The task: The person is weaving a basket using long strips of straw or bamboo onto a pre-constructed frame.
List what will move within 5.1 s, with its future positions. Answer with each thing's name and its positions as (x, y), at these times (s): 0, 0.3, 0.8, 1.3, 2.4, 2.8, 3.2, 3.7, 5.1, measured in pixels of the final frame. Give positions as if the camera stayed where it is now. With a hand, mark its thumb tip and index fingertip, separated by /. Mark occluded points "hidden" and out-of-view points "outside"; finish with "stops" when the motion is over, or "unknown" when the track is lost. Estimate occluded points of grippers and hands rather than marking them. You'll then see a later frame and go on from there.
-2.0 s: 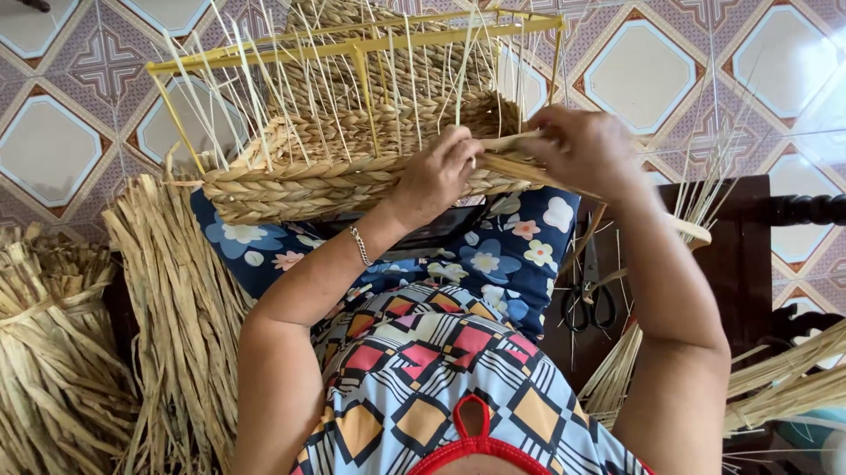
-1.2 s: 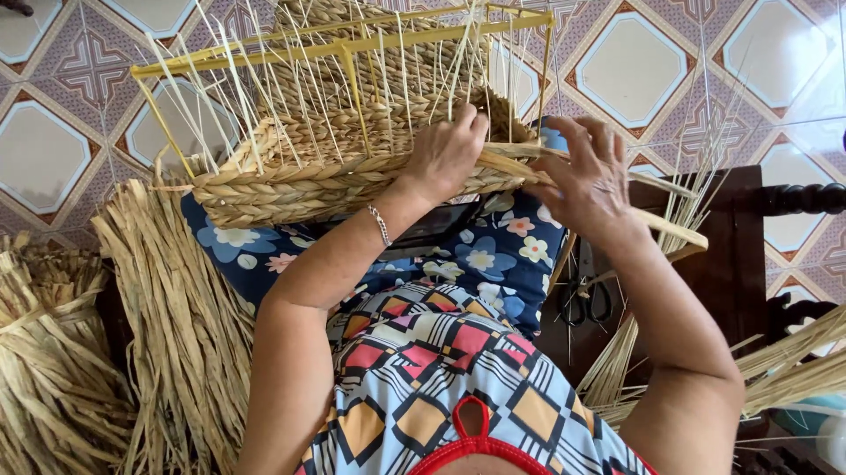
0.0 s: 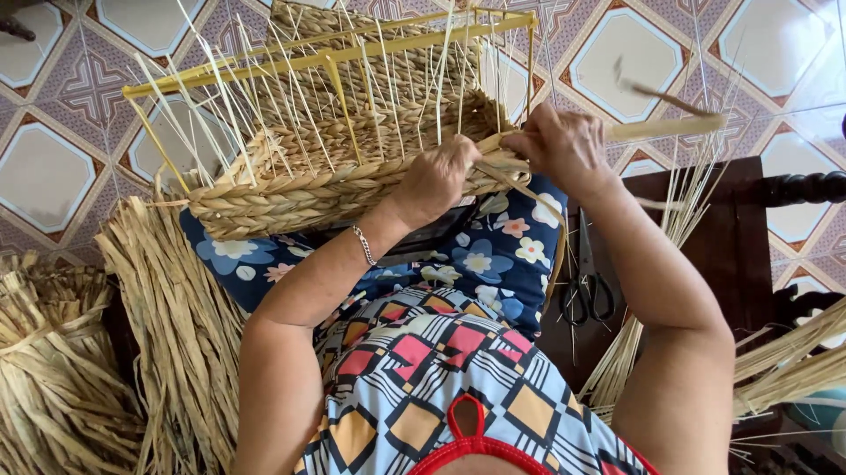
woven basket with yellow frame: (346, 129) (341, 134) (341, 135) (341, 136) (337, 134) (338, 139) (332, 145) (340, 141) (420, 73)
dried straw weaving strands: (509, 148) (510, 162) (525, 159) (528, 145) (537, 163) (522, 142) (509, 124) (545, 123) (493, 81)
left hand: (470, 150)/(471, 153) (476, 129)/(472, 93) (483, 149)/(496, 132) (509, 166)/(496, 157) (503, 144)/(511, 126) (508, 135)/(500, 124) (508, 148)/(498, 147) (520, 131)/(509, 143) (397, 47)/(382, 86)
right hand: (506, 138)/(536, 131) (518, 159)/(541, 148) (552, 177)/(558, 166) (555, 130)/(557, 133) (563, 179)/(573, 172) (538, 126)/(537, 129) (524, 115)/(513, 95) (554, 105)/(547, 108) (616, 85)/(630, 58)

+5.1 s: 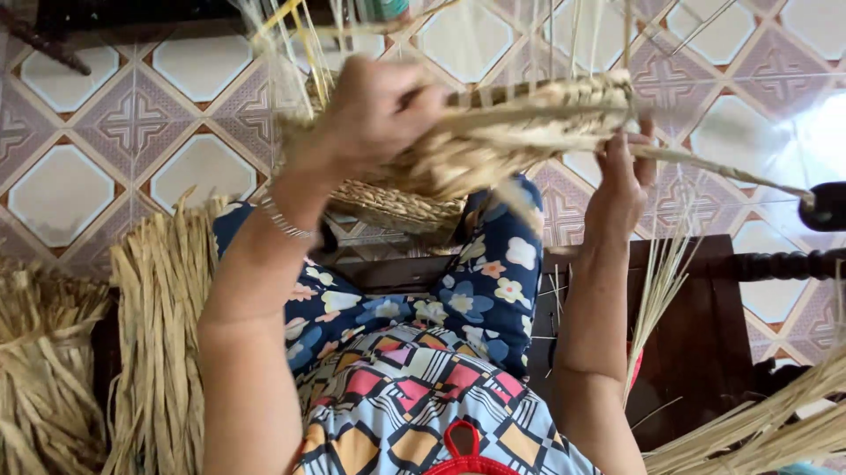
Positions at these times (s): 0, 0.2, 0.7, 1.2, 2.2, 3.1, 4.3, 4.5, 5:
woven basket with yellow frame: (449, 112) (464, 124) (436, 155) (447, 153) (441, 158) (448, 158) (436, 155) (429, 154) (429, 157)
dried straw weaving strands: (516, 125) (458, 166) (404, 221) (366, 242) (396, 206) (401, 216) (432, 202) (419, 198) (417, 216)
left hand: (437, 89)/(418, 119) (371, 129)/(359, 147) (349, 191)/(337, 192) (377, 189)/(360, 190) (386, 212)/(383, 195) (380, 194)/(372, 194) (410, 207)/(408, 199) (399, 200)/(396, 194) (392, 185)/(380, 156)
right hand: (618, 140)/(631, 119) (586, 173)/(608, 141) (532, 252)/(541, 258) (345, 258)/(361, 245) (399, 199)/(395, 198) (410, 204)/(425, 201) (449, 191)/(466, 196) (432, 194)/(450, 192) (429, 227)/(448, 216)

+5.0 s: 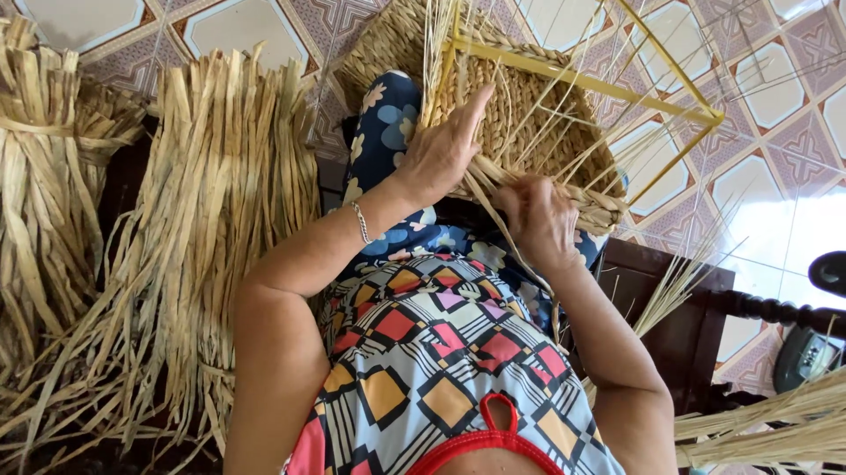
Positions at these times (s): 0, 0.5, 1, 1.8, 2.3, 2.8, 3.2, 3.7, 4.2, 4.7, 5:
woven basket with yellow frame: (531, 121) (526, 126) (523, 125) (526, 124) (516, 117) (510, 118) (511, 119) (511, 120) (509, 121) (509, 120) (500, 129)
dried straw weaving strands: (492, 178) (497, 182) (513, 183) (503, 180) (524, 188) (528, 179) (515, 175) (507, 186) (530, 191) (520, 141) (516, 148)
left hand: (476, 138)/(484, 103) (477, 159)/(496, 157) (502, 192)/(501, 174) (500, 151)/(504, 124) (499, 157)/(516, 147) (512, 188)/(505, 173) (503, 171)/(497, 164) (504, 156)/(504, 148) (512, 180)/(526, 164) (517, 155)/(511, 144) (506, 168)/(507, 171)
right hand: (499, 193)/(521, 188) (512, 202)/(522, 194) (525, 181)/(538, 183) (516, 181)/(536, 177) (558, 201)/(558, 201) (560, 169)/(574, 172) (533, 179)/(547, 172) (525, 186)/(542, 189) (536, 195)/(544, 181) (542, 173)/(551, 146) (533, 164)/(539, 130)

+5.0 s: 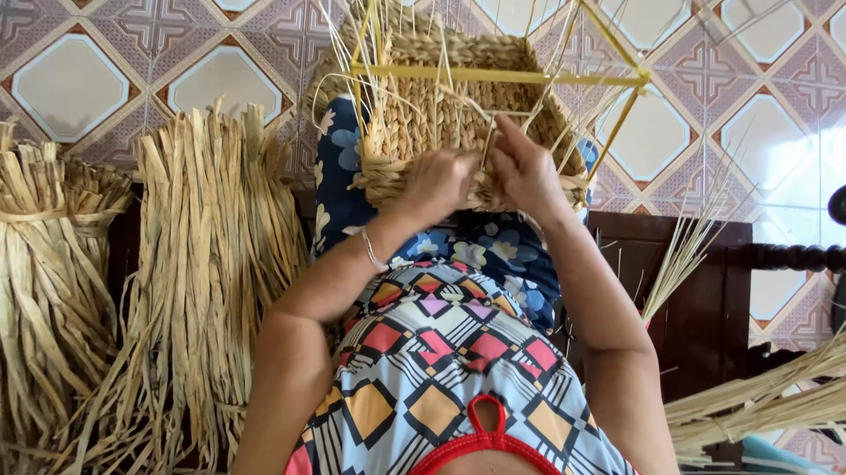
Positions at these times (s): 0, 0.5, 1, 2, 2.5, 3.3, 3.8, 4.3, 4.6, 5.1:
woven basket with yellow frame: (469, 116) (473, 113) (456, 119) (441, 107) (464, 106) (464, 106) (471, 109) (470, 105) (465, 106) (455, 108)
dried straw weaving strands: (486, 132) (502, 149) (482, 148) (488, 185) (520, 187) (524, 210) (526, 225) (499, 251) (513, 202) (522, 173)
long dried straw strip: hidden hidden hidden hidden (195, 225) (468, 189) (645, 318) (604, 241) (616, 238) (588, 247)
left hand: (473, 156)/(475, 159) (498, 147)/(485, 143) (474, 148)/(471, 136) (360, 151)/(353, 131) (195, 183)/(180, 181) (416, 230)/(406, 206) (478, 182)/(490, 166) (467, 185)/(465, 176) (473, 172)/(480, 159) (478, 163)/(502, 123)
right hand: (494, 148)/(495, 112) (512, 168)/(515, 155) (502, 153)/(491, 163) (530, 168)/(505, 168) (686, 178)/(692, 173) (526, 171)/(500, 160) (712, 205)/(719, 187) (502, 175)/(509, 170) (503, 177)/(515, 173) (560, 183)/(558, 165)

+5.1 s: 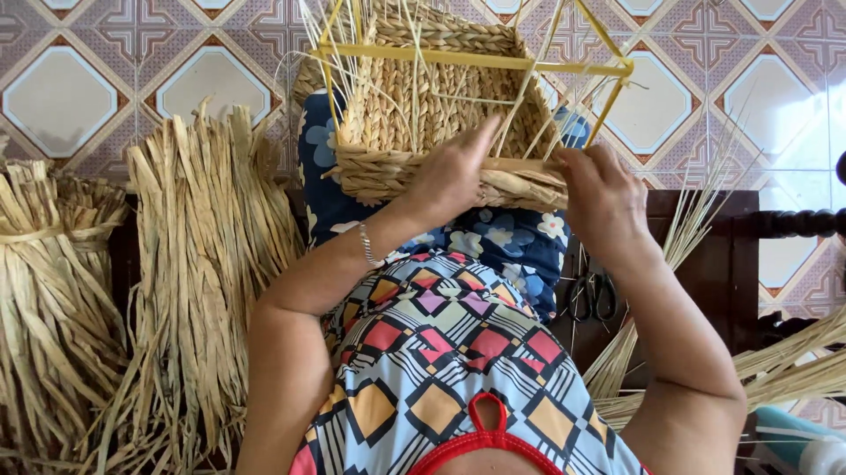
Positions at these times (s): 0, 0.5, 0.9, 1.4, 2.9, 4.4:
long dried straw strip: (589, 242) (562, 252) (546, 244) (521, 198) (596, 181) (576, 214)
left hand: (472, 160)/(494, 118) (490, 176)/(494, 144) (470, 167)/(468, 169) (481, 142)/(493, 116) (483, 164)/(473, 166) (504, 173)/(509, 158)
right hand: (557, 177)/(554, 159) (560, 151)/(556, 148) (504, 164)/(526, 158) (507, 209)/(541, 190) (500, 157)/(530, 165) (548, 166)/(550, 166)

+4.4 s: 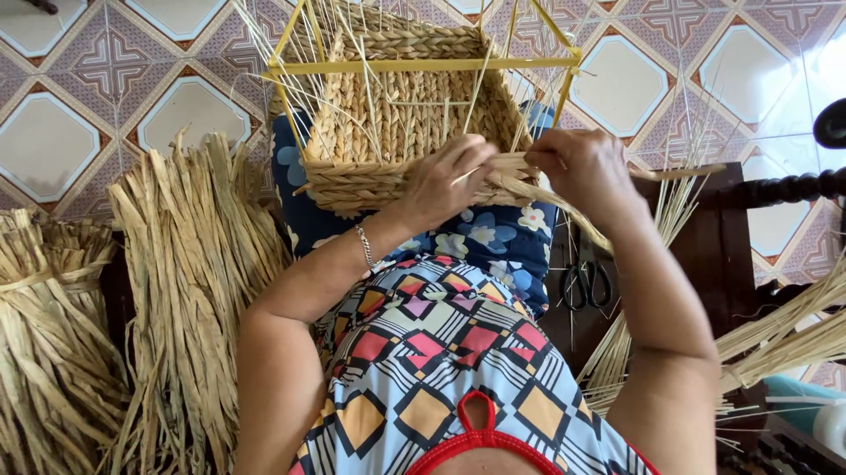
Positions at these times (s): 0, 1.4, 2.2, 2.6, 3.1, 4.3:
woven basket with yellow frame: (416, 112) (411, 113) (417, 111) (408, 110) (411, 107) (398, 108)
long dried straw strip: (562, 205) (600, 184) (601, 159) (526, 169) (529, 160) (550, 152)
left hand: (486, 170)/(490, 155) (478, 159)/(499, 144) (492, 158)/(500, 145) (500, 180)/(505, 141) (491, 171)/(495, 158) (509, 157)/(507, 147)
right hand: (529, 158)/(531, 159) (554, 181)/(569, 176) (560, 154)/(567, 154) (534, 170)/(535, 166) (527, 166)/(541, 148) (531, 165)/(540, 142)

